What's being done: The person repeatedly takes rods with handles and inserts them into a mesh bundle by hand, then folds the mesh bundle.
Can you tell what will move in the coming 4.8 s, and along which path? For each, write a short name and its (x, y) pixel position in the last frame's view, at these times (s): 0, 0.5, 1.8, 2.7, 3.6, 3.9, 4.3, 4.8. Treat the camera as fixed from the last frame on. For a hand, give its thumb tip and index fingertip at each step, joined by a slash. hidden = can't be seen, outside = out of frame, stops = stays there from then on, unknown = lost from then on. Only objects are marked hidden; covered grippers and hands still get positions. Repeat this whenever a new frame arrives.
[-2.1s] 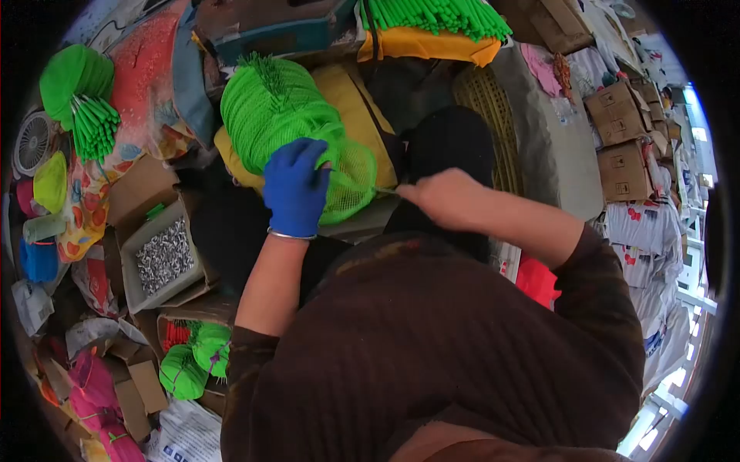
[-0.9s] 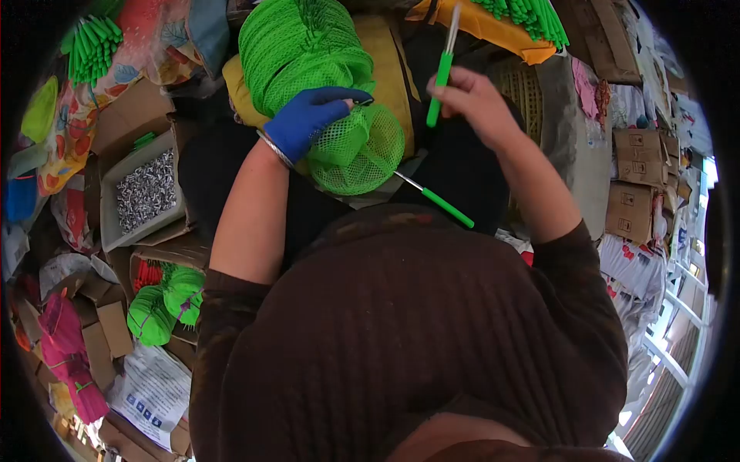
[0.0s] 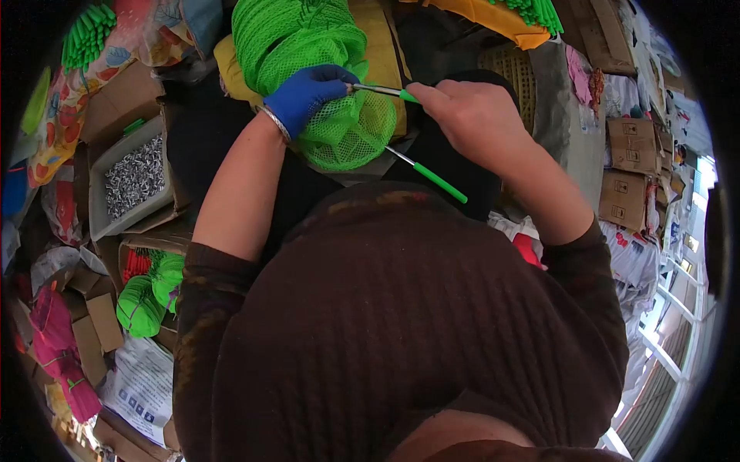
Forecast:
green mesh net bundle: (343, 121) (344, 108) (337, 106) (338, 116) (344, 99) (347, 84) (339, 100) (345, 112)
metal rod with green handle: (404, 95) (411, 114) (425, 170) stops
metal rod with green handle: hidden hidden (457, 9) (400, 91) (424, 166) stops
metal rod with green handle: hidden hidden hidden hidden hidden hidden outside (418, 107)
left hand: (347, 89)/(354, 83) (359, 101)/(365, 68) (338, 74)/(345, 67) (341, 78)/(348, 74) (318, 73)/(319, 50) (347, 82)/(360, 61) (335, 65)/(346, 55) (349, 76)/(363, 72)
right hand: (440, 108)/(421, 91) (429, 128)/(414, 111) (438, 34)/(431, 32) (422, 107)/(408, 81) outside outside outside (432, 133)/(424, 121)

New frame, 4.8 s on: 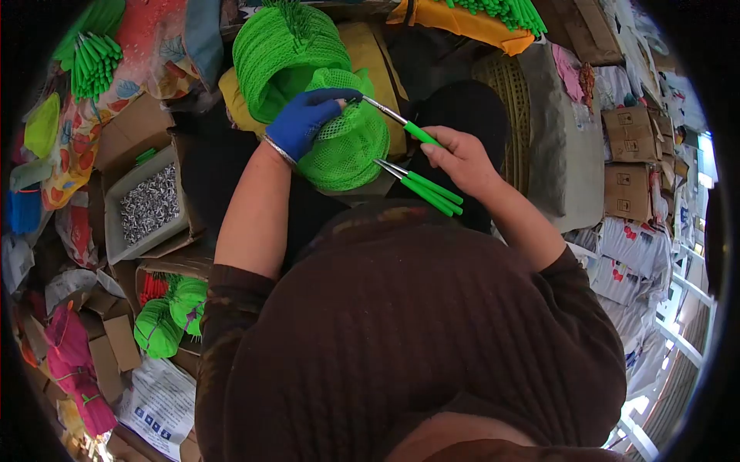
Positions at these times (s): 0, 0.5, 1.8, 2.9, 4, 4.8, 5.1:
green mesh net bundle: (343, 136) (343, 139) (347, 122) (337, 136) (329, 125) (336, 117) (333, 127)
metal rod with green handle: (409, 126) (409, 126) (429, 179) hidden hidden hidden hidden
metal rod with green handle: hidden hidden hidden (406, 103) (406, 118) (421, 177) (421, 177)
left hand: (343, 103)/(356, 98) (350, 107)/(359, 102) (313, 88)/(309, 63) (335, 101)/(343, 94) (356, 127)/(356, 95) (323, 86)/(319, 74) (338, 113)/(349, 106)
right hand: (425, 149)/(417, 138) (425, 143)/(419, 122) (429, 79)/(426, 62) (419, 119)/(409, 117) (411, 137)/(389, 116) outside (428, 21)/(418, 22)

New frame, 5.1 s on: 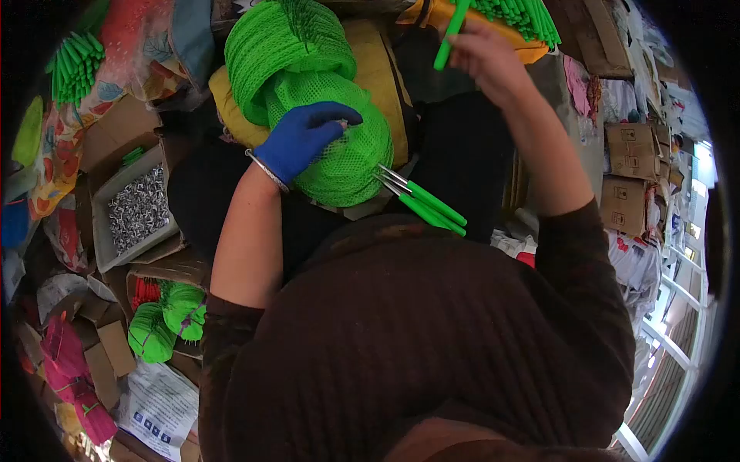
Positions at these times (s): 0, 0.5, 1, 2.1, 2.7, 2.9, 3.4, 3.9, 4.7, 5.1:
green mesh net bundle: (338, 144) (344, 156) (339, 151) (345, 134) (343, 145) (340, 149) (336, 152) (332, 146) (353, 142) (337, 133)
metal rod with green handle: (458, 17) (414, 141) (404, 131) (426, 190) (426, 190) (426, 190) (426, 190) hidden hidden hidden
metal rod with green handle: hidden hidden hidden hidden (464, 43) (432, 111) (405, 136) (399, 134) (425, 187) (425, 187)
left hand: (344, 129)/(355, 121) (340, 122)/(349, 115) (349, 131)/(355, 123) (326, 100)/(327, 83) (335, 111)/(336, 97) (337, 121)/(346, 107) (340, 121)/(349, 115) (355, 131)/(361, 111) (323, 99)/(317, 65) (300, 89)/(295, 60)
right hand: (452, 33)/(439, 32) (430, 169)/(423, 154) (433, 162)/(415, 139) outside (451, 77)/(444, 81) (434, 145)/(424, 138) (420, 161)/(411, 141) (412, 170)/(399, 147) (430, 169)/(410, 125) outside

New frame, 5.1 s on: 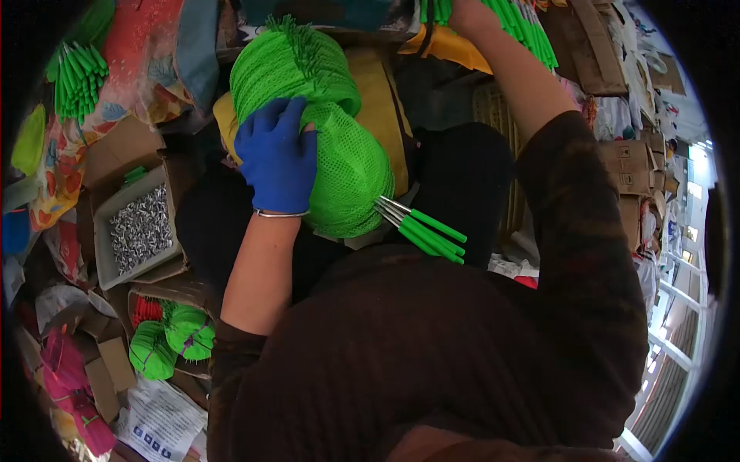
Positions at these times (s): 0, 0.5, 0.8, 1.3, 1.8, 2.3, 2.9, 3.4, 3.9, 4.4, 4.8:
green mesh net bundle: (343, 173) (347, 187) (345, 191) (341, 193) (337, 180) (347, 181) (347, 168) (344, 176) (341, 188) stops
metal rod with green handle: hidden (460, 49) (419, 166) (401, 174) (407, 182) (432, 209) stops
left hand: (308, 128)/(302, 99) (343, 144)/(339, 129) (342, 167)/(352, 157) (339, 162)/(347, 151) (365, 187)/(370, 166) (307, 127)/(298, 97) (342, 137)/(334, 120) (321, 137)/(327, 126) (330, 149)/(339, 139) stops
right hand: (442, 15)/(441, 0) (452, 80)/(440, 69) (425, 202)/(413, 200) (413, 209)/(405, 195) (414, 215)/(406, 201) (450, 55)/(443, 39) (430, 31)/(429, 25) (450, 31)/(439, 25) (414, 184)/(406, 171) (411, 184)/(403, 159) (409, 181)/(400, 155)

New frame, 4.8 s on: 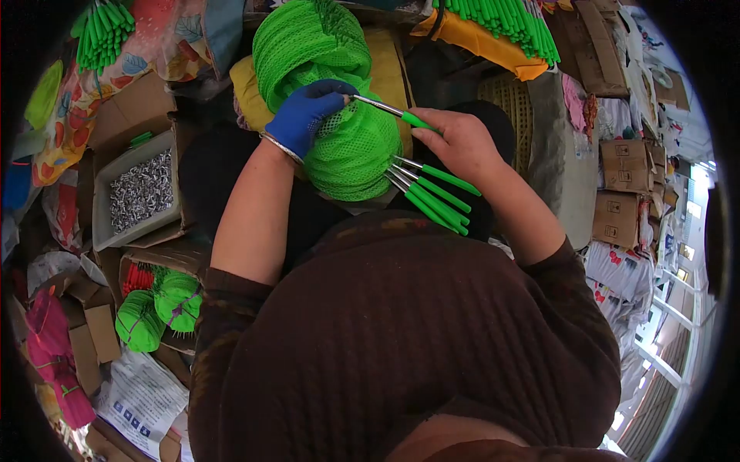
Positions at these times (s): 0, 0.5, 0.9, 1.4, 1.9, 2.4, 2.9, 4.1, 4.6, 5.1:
green mesh net bundle: (349, 139) (348, 134) (361, 132) (325, 125) (331, 132) (339, 140) (346, 142) (342, 141) (345, 145) (345, 148)
metal rod with green handle: (407, 117) (421, 128) (432, 137) (432, 137) (432, 137) hidden hidden hidden hidden hidden
metal rod with green handle: hidden hidden hidden hidden hidden (417, 95) (409, 125) (416, 130) (420, 138) (422, 145)
left hand: (346, 96)/(352, 91) (370, 127)/(373, 100) (351, 100)/(351, 68) (329, 85)/(324, 60) (359, 105)/(353, 92) (342, 109)/(353, 100) (348, 102)/(355, 97) (363, 125)/(373, 118) (369, 136)/(379, 130) (372, 141)/(381, 135)
right hand: (418, 134)/(411, 111) (397, 154)/(391, 141) (428, 97)/(410, 71) outside (481, 8)/outside (410, 119)/(403, 109) (425, 146)/(416, 137) (443, 143)/(422, 123) (445, 149)/(424, 136) (444, 153)/(422, 143)

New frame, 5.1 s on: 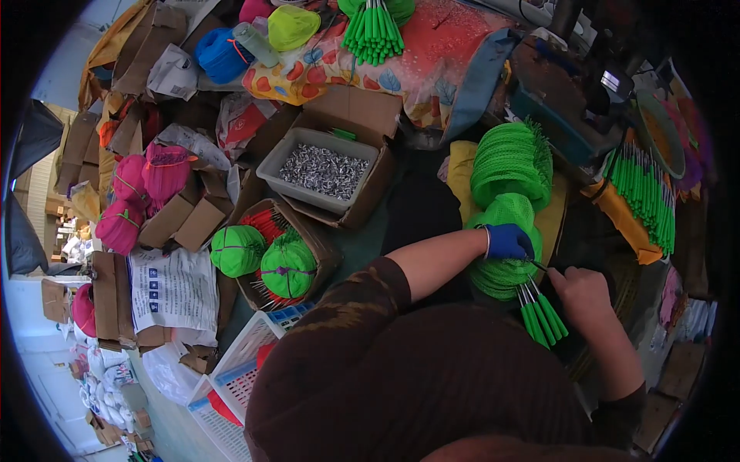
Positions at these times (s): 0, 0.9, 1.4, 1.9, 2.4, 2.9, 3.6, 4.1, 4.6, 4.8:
green mesh net bundle: (503, 252) (510, 250) (513, 251) (507, 244) (512, 244) (527, 246) (517, 243) (516, 251) stops
metal rod with green handle: (555, 275) (554, 278) (557, 277) (549, 277) (530, 319) stops
metal rod with green handle: hidden hidden hidden hidden hidden hidden (618, 197) (558, 265) (549, 267) (550, 265)
left hand: (523, 257)/(530, 258) (531, 249)/(537, 249) (532, 245)/(537, 245) (528, 264)/(539, 253) (525, 224)/(534, 202) (527, 212)/(531, 196) (520, 237)/(532, 236) (525, 231)/(531, 229) stops
right hand: (566, 286)/(557, 272) (566, 295)/(566, 275) (567, 296)/(567, 276) (558, 289)/(553, 274) (537, 323)/(529, 294) (621, 188)/(625, 175) (609, 211)/(610, 198) (553, 284)/(551, 278) (550, 283)/(549, 273) (550, 282)/(550, 271)

